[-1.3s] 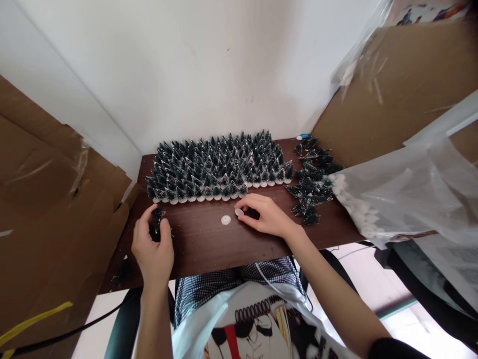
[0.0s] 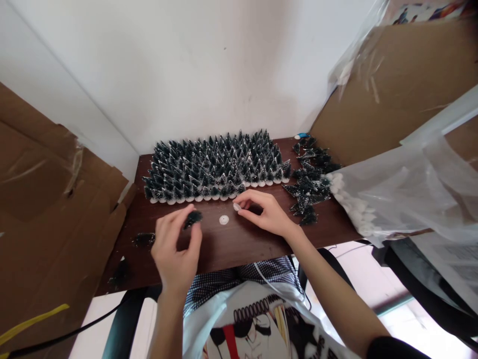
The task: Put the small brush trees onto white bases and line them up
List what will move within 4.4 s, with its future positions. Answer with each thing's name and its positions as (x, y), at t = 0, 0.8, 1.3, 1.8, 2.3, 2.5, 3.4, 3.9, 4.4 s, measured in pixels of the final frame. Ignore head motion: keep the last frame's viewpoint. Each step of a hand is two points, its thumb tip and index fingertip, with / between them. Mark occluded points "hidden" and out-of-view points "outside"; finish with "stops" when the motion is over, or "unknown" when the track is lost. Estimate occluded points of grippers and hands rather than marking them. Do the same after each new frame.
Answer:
small green brush tree: (191, 219) (221, 225) (223, 223) (227, 219) (226, 216) (229, 214) (231, 212) (233, 206) (253, 178)
round white base: (237, 206) (237, 207) (237, 208) (237, 209) (237, 216) (235, 219) (235, 221) (235, 217) (253, 186)
left hand: (195, 223)/(195, 205) (227, 223)/(231, 206) (226, 223)/(232, 206) (228, 223)/(234, 204) (226, 220)/(221, 201) (229, 219)/(230, 210) (230, 217)/(233, 212) (222, 217)/(221, 201) (217, 218)/(219, 206)
right hand: (239, 210)/(234, 206) (239, 213)/(236, 205) (239, 214)/(235, 205) (240, 216)/(236, 205) (238, 223)/(231, 194) (236, 225)/(227, 197) (237, 225)/(222, 200) (237, 222)/(228, 191) (253, 188)/(264, 163)

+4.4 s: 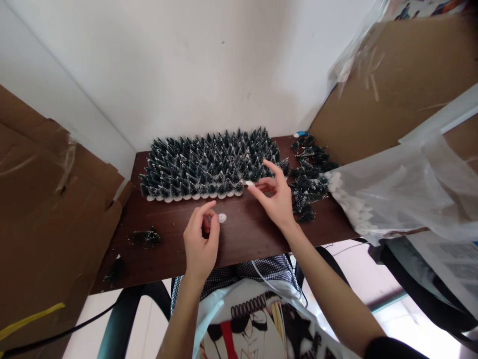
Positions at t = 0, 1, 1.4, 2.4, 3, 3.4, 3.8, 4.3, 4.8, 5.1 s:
left hand: (214, 216)/(216, 204) (213, 216)/(216, 205) (213, 215)/(217, 205) (216, 216)/(221, 209) stops
right hand: (250, 186)/(262, 161) (252, 193)/(250, 175) (253, 193)/(252, 176) (253, 193)/(254, 178) (237, 203)/(239, 207) (236, 205)/(233, 207) (236, 205)/(233, 208) (251, 188)/(253, 203) (257, 187)/(253, 183) (256, 188)/(252, 183)

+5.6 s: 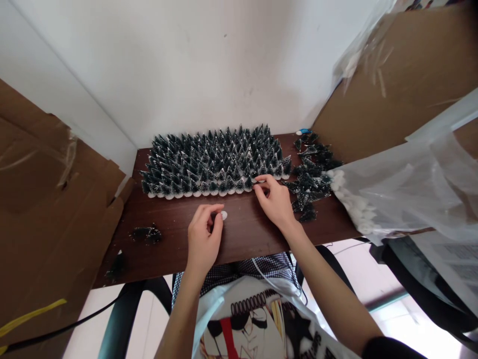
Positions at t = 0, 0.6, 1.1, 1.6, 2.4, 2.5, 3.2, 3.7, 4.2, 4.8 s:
small green brush tree: (153, 233) (153, 233) (153, 233) (153, 233) (153, 233) (161, 229) (179, 213) (186, 214) (224, 211) (230, 204)
small green brush tree: (139, 233) (139, 233) (139, 233) (139, 233) hidden hidden (173, 225) (176, 224) (215, 225) hidden
left hand: (219, 214)/(224, 209) (220, 213)/(225, 209) (218, 213)/(224, 209) (219, 213)/(224, 209) (169, 220)/(158, 205) (173, 220)/(163, 204) (183, 217)/(177, 203) (184, 216)/(184, 199) (220, 215)/(227, 205) (226, 217)/(238, 210)
right hand: (257, 187)/(254, 182) (257, 187)/(253, 182) (263, 180)/(261, 178) (266, 179)/(264, 174) (232, 220)/(219, 223) (232, 220)/(220, 222) (231, 219)/(225, 218) (232, 218)/(227, 217) (230, 216)/(224, 206) (233, 209)/(227, 205)

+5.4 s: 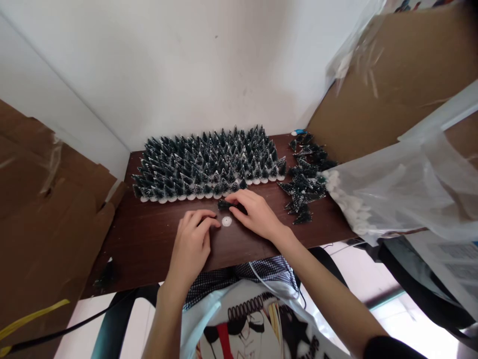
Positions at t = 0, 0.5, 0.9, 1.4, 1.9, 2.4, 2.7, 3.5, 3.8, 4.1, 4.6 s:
small green brush tree: (224, 204) (224, 201) (224, 203) (227, 202) (228, 201) (231, 196) (232, 208) (231, 215) (231, 216) (230, 215) (226, 217)
left hand: (208, 225)/(219, 227) (225, 228)/(231, 223) (226, 223)/(233, 215) (226, 221)/(235, 219) (226, 223)/(236, 218) (226, 225)/(237, 213) (227, 222)/(230, 219) stops
right hand: (232, 207)/(226, 204) (234, 202)/(228, 201) (234, 202)/(228, 202) (236, 199)/(230, 201) (236, 198)/(231, 199) (239, 193)/(238, 196) (235, 196)/(241, 204) (231, 203)/(238, 211) (228, 207)/(236, 212) (225, 216)/(230, 216) (222, 223)/(227, 219)

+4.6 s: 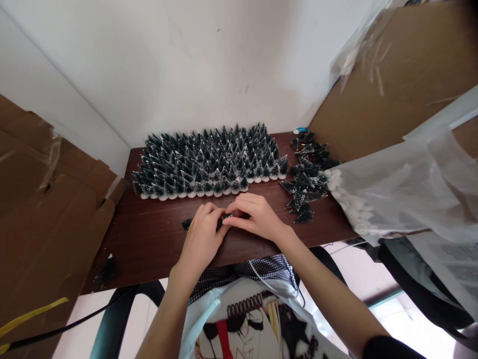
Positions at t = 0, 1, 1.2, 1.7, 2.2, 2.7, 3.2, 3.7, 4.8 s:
round white base: (226, 219) (227, 218) (228, 215) (229, 208) (235, 201) (254, 187) (251, 193) (252, 190) (252, 189)
small green brush tree: (226, 215) (232, 208) (234, 205) (236, 206) (245, 202) (262, 187) (254, 186) stops
left hand: (227, 220)/(228, 220) (231, 221)/(229, 213) (230, 222)/(227, 203) (225, 219)/(226, 203) (209, 218)/(213, 205) (176, 219)/(176, 208) (175, 220)/(177, 211) (175, 221)/(177, 213) (183, 220)/(184, 214)
right hand: (222, 222)/(227, 218) (227, 212)/(227, 210) (229, 208)/(228, 205) (228, 214)/(227, 207) (236, 205)/(234, 200) (253, 188)/(257, 185) (248, 191)/(255, 186) (254, 187)/(255, 182) (253, 190)/(253, 182)

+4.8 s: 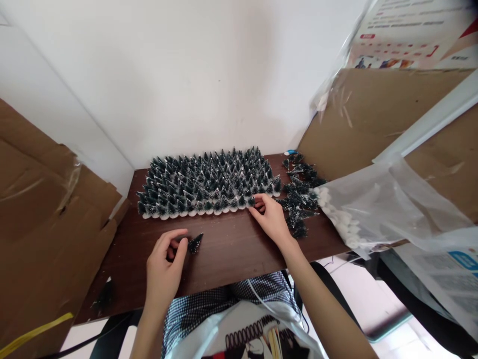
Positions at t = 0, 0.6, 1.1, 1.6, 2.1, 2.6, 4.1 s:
small green brush tree: (105, 294) (105, 294) (105, 294) (105, 294) (105, 294) hidden (158, 251)
left hand: (186, 238)/(187, 232) (196, 243)/(194, 236) (197, 244)/(196, 237) (190, 243)/(188, 231) (147, 255)/(136, 241) (137, 265)/(129, 249) (164, 251)/(164, 236)
right hand: (251, 207)/(251, 200) (251, 208)/(251, 200) (255, 210)/(255, 198) (293, 218)/(298, 208) (301, 215)/(306, 203) (300, 215)/(302, 203) (419, 185)/(412, 176)

